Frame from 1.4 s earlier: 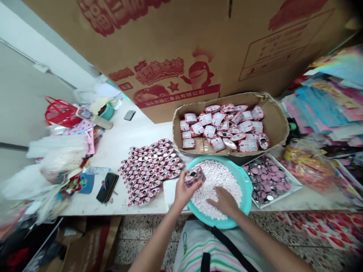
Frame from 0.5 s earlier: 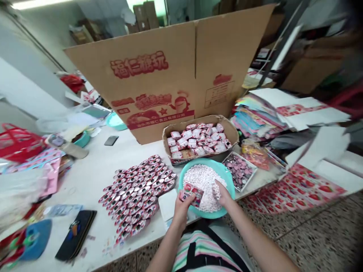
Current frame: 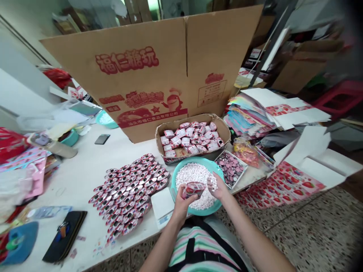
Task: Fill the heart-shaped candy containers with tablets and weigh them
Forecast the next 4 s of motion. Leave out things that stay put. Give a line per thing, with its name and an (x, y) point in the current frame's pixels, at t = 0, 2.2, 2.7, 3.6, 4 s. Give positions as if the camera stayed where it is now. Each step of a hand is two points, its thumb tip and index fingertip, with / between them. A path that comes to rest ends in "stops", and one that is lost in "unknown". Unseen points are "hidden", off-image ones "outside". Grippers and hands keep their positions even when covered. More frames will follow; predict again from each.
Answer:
pink heart-shaped candy container: (195, 190) (203, 192) (202, 192) (205, 190) (207, 188)
left hand: (196, 195)/(189, 188) (208, 196)/(205, 188) (207, 197)/(203, 188) (210, 192)/(206, 185) (210, 191)/(208, 184)

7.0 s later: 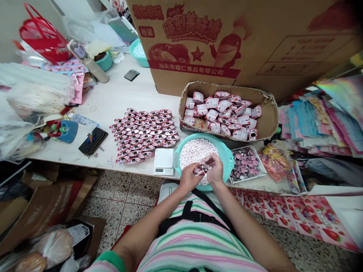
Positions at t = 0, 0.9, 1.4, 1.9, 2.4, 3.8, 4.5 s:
pink heart-shaped candy container: (201, 169) (200, 168) (175, 159) (160, 157) (161, 157) (161, 157) (183, 159)
left hand: (203, 175)/(203, 165) (206, 175)/(202, 165) (181, 161)/(175, 155) (163, 159)/(159, 156) (159, 178)/(148, 170) (163, 161)/(157, 155) (175, 160)/(182, 153)
right hand: (213, 154)/(207, 161) (224, 157)/(217, 163) (234, 161)/(230, 166) (227, 164)/(225, 168) (217, 165)/(216, 169) (208, 174)/(211, 181) (211, 173)/(214, 180)

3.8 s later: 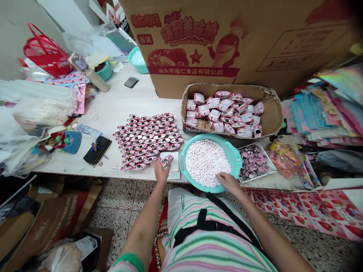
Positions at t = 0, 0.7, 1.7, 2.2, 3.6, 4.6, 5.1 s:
pink heart-shaped candy container: (167, 160) (190, 161) (163, 158) (164, 159) (178, 160) (186, 157) (173, 157)
left hand: (169, 164)/(163, 158) (182, 163)/(189, 155) (166, 161)/(161, 158) (164, 178)/(156, 173) (179, 161)/(178, 154) (186, 157)/(186, 150) (179, 158)/(172, 153)

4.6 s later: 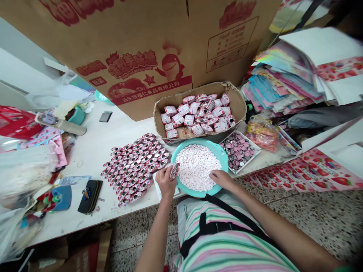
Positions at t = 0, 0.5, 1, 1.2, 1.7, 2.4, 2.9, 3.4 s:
pink heart-shaped candy container: (174, 172) (163, 177) (159, 180) (160, 178) (161, 179) (161, 179) (161, 192) (151, 195)
left hand: (173, 173)/(171, 166) (167, 176)/(160, 173) (163, 180)/(158, 178) (163, 181)/(157, 177) (166, 217)/(160, 215) (163, 196)/(152, 193) (160, 198)/(158, 190) (148, 202)/(148, 194)
right hand: (210, 175)/(213, 180) (210, 174)/(214, 179) (210, 175)/(213, 180) (210, 176)/(213, 181) (208, 177)/(211, 182) (208, 179)/(212, 183) (208, 182)/(213, 186) (202, 183)/(205, 186)

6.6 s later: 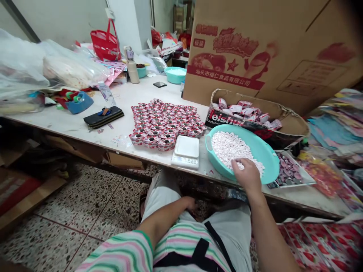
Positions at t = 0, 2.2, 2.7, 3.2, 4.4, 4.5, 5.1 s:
pink heart-shaped candy container: hidden hidden hidden (258, 91) (228, 131) (231, 133) (245, 142)
handful of white tablets: hidden hidden hidden hidden (243, 149) (248, 146) (262, 134)
left hand: (200, 206)/(197, 205) (236, 98)/(234, 99) (248, 111)/(256, 106) (256, 98)/(259, 85) (235, 134)/(228, 127) (237, 137)/(233, 129) (245, 147)/(249, 140)

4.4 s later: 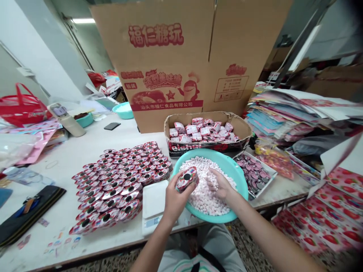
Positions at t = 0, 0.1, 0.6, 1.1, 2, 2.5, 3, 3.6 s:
pink heart-shaped candy container: (187, 180) (191, 181) (208, 182) (207, 182) (207, 180) stops
handful of white tablets: (213, 181) (215, 177) (219, 166) (216, 167) (211, 169) (211, 170) (210, 169) hidden
left hand: (193, 183)/(186, 172) (197, 185)/(191, 173) (210, 189)/(210, 177) (210, 187)/(209, 177) (213, 185)/(210, 175) stops
right hand: (208, 169)/(209, 175) (213, 166)/(214, 172) (217, 153)/(218, 160) unknown

